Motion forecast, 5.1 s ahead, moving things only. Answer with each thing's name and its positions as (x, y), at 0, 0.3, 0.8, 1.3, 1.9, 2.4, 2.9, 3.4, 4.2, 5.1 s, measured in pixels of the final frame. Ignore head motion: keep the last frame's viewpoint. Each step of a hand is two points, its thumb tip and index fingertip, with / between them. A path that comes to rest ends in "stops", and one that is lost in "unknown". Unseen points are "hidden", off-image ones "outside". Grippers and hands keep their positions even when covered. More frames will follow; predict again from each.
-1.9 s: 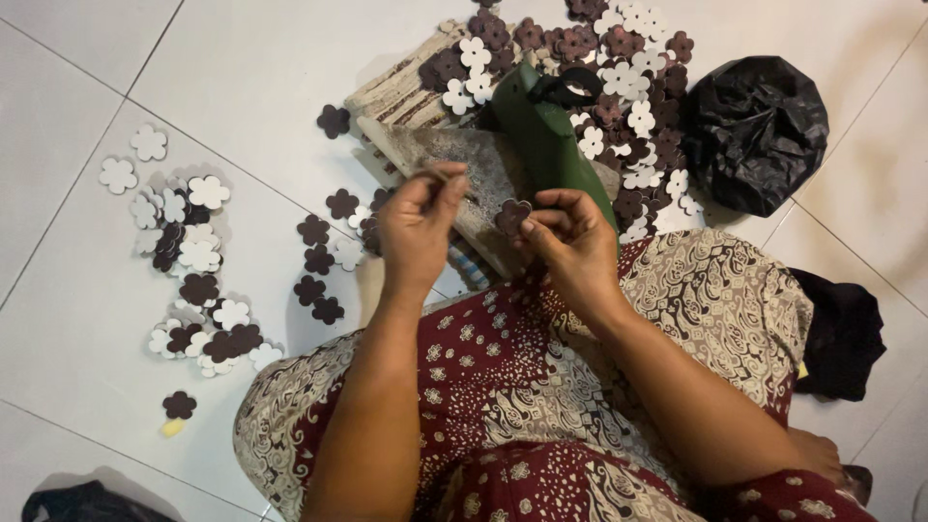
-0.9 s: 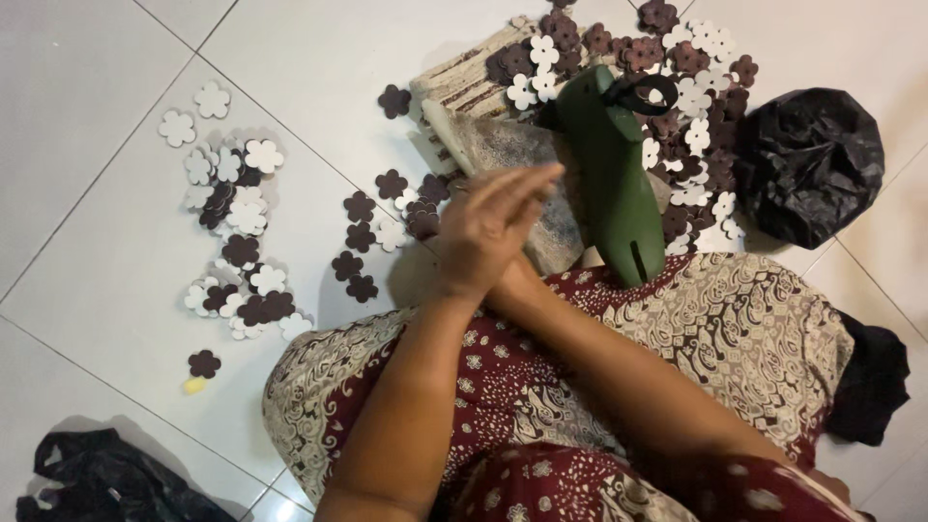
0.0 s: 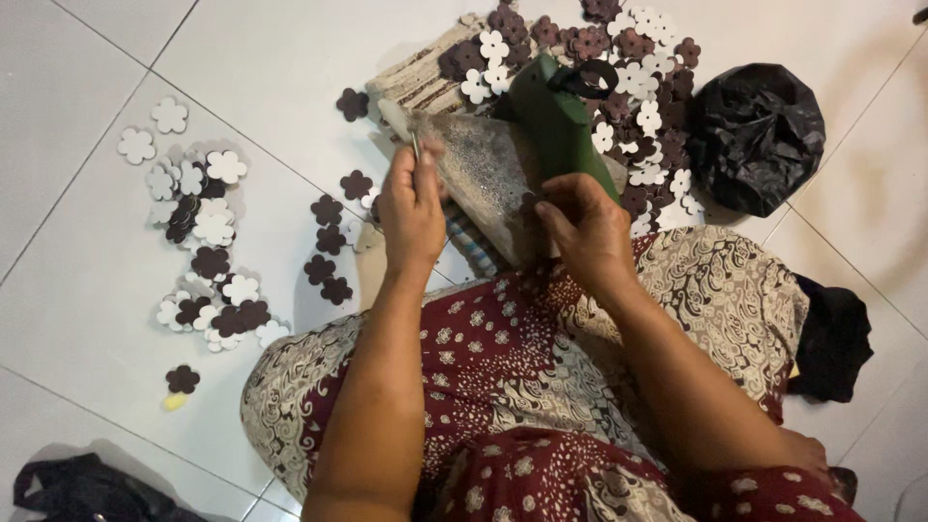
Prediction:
green shoe last with black strap: (560, 130) (560, 130) (560, 130) (552, 146) (664, 160) (581, 211) (494, 200) (490, 204) (453, 188) (446, 185)
metal nail: (415, 146) (423, 171) (414, 171) (409, 143) (432, 190) hidden hidden hidden hidden hidden
triangular gray stone slab: (478, 174) (478, 174) (472, 169) (479, 158) (508, 172) (515, 152) stops
folded striped cloth: (423, 80) (423, 80) (423, 80) (435, 64) (446, 60) (472, 61) stops
brown flower cutout: (529, 216) (539, 227) (505, 214) (493, 194) stops
heap of brown and white flower cutouts: (635, 101) (635, 101) (635, 101) (635, 101) (635, 101) (635, 101) (635, 101) (651, 27) (663, 3) (641, 59)
left hand: (428, 160)/(439, 156) (470, 194)/(421, 167) (452, 180)/(395, 152) (436, 162)/(389, 122) (442, 187)/(424, 162) (561, 245)/(537, 217) (448, 233)/(449, 205) (444, 247)/(446, 214) (407, 232)/(421, 204) (400, 229)/(413, 212)
right hand: (542, 213)/(546, 199) (546, 226)/(547, 206) (518, 212)/(515, 197) (509, 243)/(588, 147) (630, 232)/(656, 164) (549, 308)/(585, 194) (619, 253)/(589, 168) (590, 173)/(572, 105) (551, 126)/(542, 68) (651, 129)/(657, 110)

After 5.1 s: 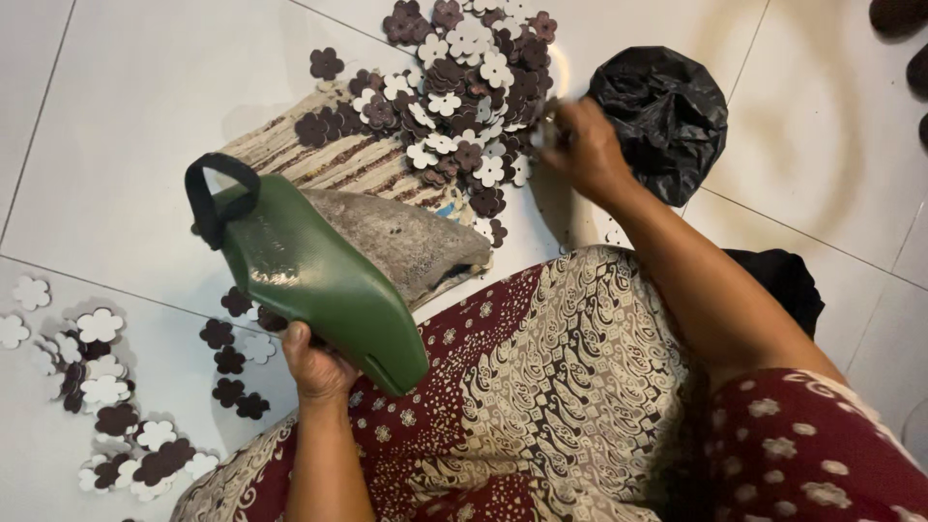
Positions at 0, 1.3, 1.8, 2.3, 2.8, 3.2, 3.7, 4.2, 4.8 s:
green shoe last with black strap: (322, 278) (435, 248) (500, 243) (499, 237) (498, 235) (497, 221) (476, 224) (479, 222) (580, 263)
metal nail: hidden hidden (323, 252) (344, 261) (342, 263) (353, 255) (366, 256) (374, 257) (391, 245)
left hand: (304, 322)/(323, 293) (394, 293)/(411, 249) (332, 258)/(321, 234) (337, 257)/(333, 245) (340, 259)/(340, 245) (366, 260)/(359, 241) (375, 263)/(368, 246) (385, 263)/(376, 247) (397, 259)/(391, 236)
right hand: (540, 138)/(541, 117) (436, 297)/(471, 221) (519, 229)/(487, 240) (530, 214)/(483, 232) (525, 217)/(483, 230) (507, 231)/(502, 233) (478, 287)/(507, 206) (483, 283)/(508, 202) (493, 339)/(483, 299)

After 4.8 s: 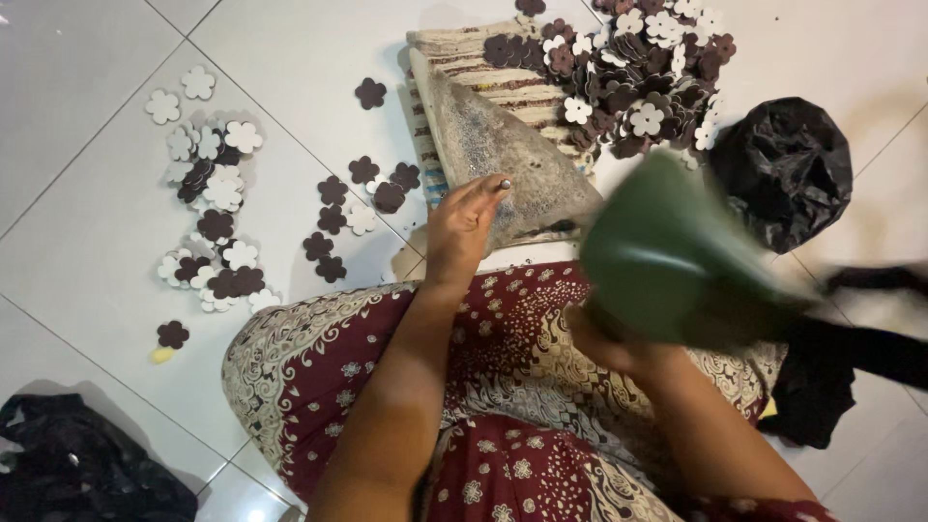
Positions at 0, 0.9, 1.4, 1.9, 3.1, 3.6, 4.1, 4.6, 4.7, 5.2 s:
green shoe last with black strap: (682, 261) (787, 228) (632, 182) (534, 202) (554, 156) stops
metal nail: (503, 186) (505, 186) (507, 188) hidden (485, 178) (491, 194) (375, 152) (333, 154) (326, 158) (346, 149)
brown flower cutout: hidden hidden hidden hidden (507, 189) (517, 206) (561, 168) hidden hidden hidden
brown flower cutout: (389, 197) (389, 197) (389, 197) (389, 197) (389, 197) (389, 197) (389, 198) (389, 198) (390, 197) (409, 209)
left hand: (501, 200)/(508, 177) (501, 199)/(510, 181) (506, 201)/(513, 183) (497, 206)/(505, 192) (494, 185)/(492, 167) (500, 194)/(490, 189) (377, 153)/(368, 133) (325, 153)/(314, 131) (320, 155)/(309, 136) (340, 148)/(332, 125)
right hand: (553, 307)/(560, 268) (601, 293)/(691, 228) (576, 291)/(631, 212) (547, 294)/(595, 199) (528, 217)/(560, 174) (525, 217)/(535, 199) (572, 185)/(579, 162) (404, 214)/(399, 185) (393, 213)/(394, 180) (418, 217)/(410, 196)

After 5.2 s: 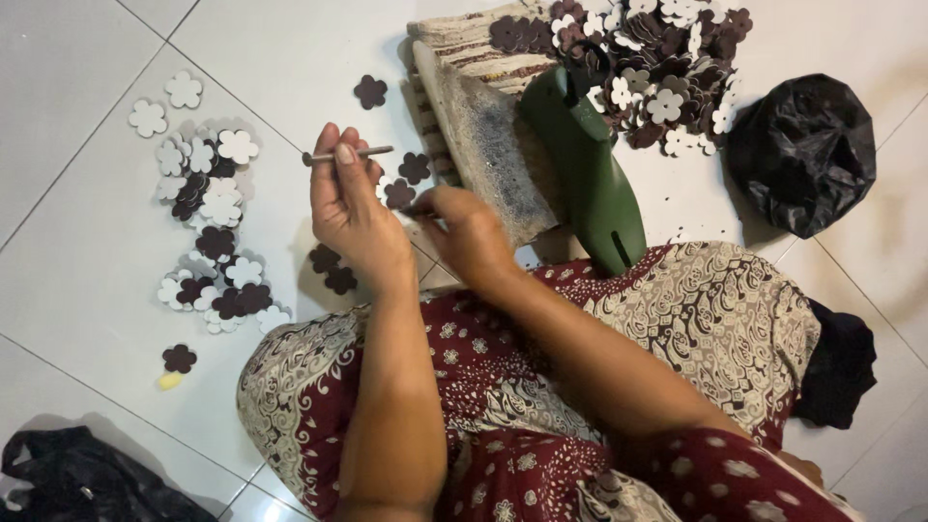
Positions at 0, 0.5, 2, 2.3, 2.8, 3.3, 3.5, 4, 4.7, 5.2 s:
green shoe last with black strap: (584, 167) (584, 167) (580, 156) (583, 162) (568, 236) (597, 235) (871, 235) (596, 243) (609, 226) (574, 232)
metal nail: (349, 154) (449, 158) (511, 199) (518, 201) (520, 201) (523, 201) (524, 201) (524, 201) (525, 200) hidden
brown flower cutout: (418, 212) (524, 204) hidden hidden hidden hidden hidden hidden hidden hidden
left hand: (343, 153)/(332, 128) (453, 156)/(445, 131) (514, 211)/(519, 192) (516, 209)/(516, 191) (507, 213)/(512, 193) (510, 212)/(507, 199) (515, 207)/(520, 193) (514, 214)/(511, 197) stops
right hand: (427, 219)/(418, 197) (538, 210)/(538, 195) (554, 248)/(621, 161) (575, 257)/(631, 165) (579, 321)/(639, 226) (596, 332)/(652, 228) (625, 345)/(683, 274) (595, 336)/(654, 237) (595, 335)/(663, 244) (587, 334)/(631, 236)

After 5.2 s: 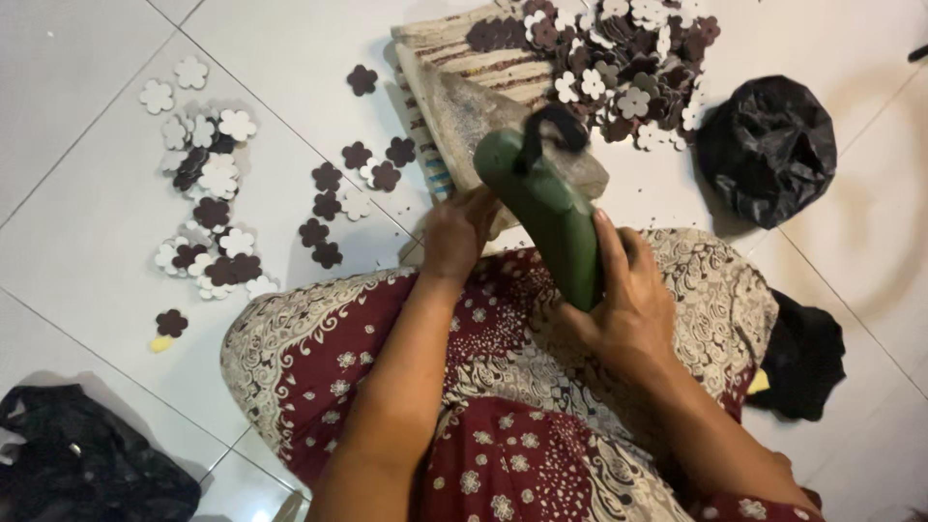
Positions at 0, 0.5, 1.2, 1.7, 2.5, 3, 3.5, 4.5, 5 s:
green shoe last with black strap: (544, 210) (535, 210) (545, 137) stops
metal nail: hidden hidden (485, 192) (477, 186) (459, 165) (458, 172) (450, 145) (480, 168) (479, 171)
left hand: (493, 205)/(496, 188) (492, 204)/(490, 197) (499, 197)/(499, 183) (491, 183)/(482, 183) (482, 157)/(481, 140) (524, 182)/(527, 153) (472, 150)/(471, 130) (496, 179)/(496, 165) (492, 179)/(493, 165)
right hand: (563, 318)/(603, 223) (558, 313)/(595, 219) (525, 216)/(547, 186) (529, 220)/(539, 207) (562, 179)/(566, 160) (372, 231)/(361, 205) (427, 241)/(423, 225) (572, 207)/(604, 156) (565, 216)/(596, 163)

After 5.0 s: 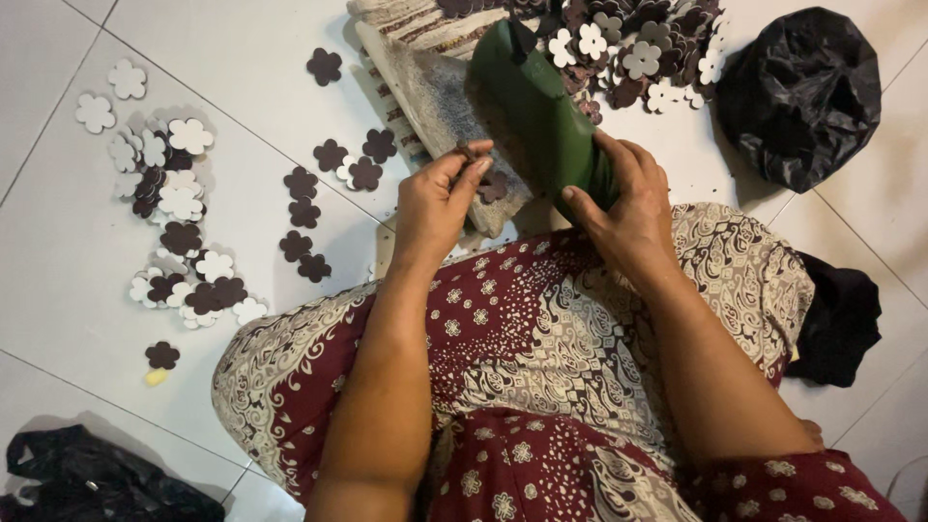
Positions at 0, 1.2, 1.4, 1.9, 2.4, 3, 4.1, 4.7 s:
green shoe last with black strap: (541, 120) (544, 114) (544, 115) (540, 106) (669, 143) (537, 192) (588, 181) (562, 215)
metal nail: (470, 155) (486, 163) (486, 161) (503, 170) (503, 167) hidden (515, 173) hidden
left hand: (485, 164)/(485, 147) (497, 175)/(497, 163) (495, 173)/(495, 159) (504, 182)/(502, 169) (506, 178)/(506, 167) (498, 190)/(501, 173) (512, 183)/(506, 171) (501, 188)/(500, 179)
right hand: (569, 195)/(601, 133) (562, 193)/(601, 132) (561, 193)/(600, 132) (531, 198)/(593, 110) (597, 295)/(677, 193) (564, 294)/(603, 180) (587, 316)/(657, 195) (580, 313)/(629, 210)

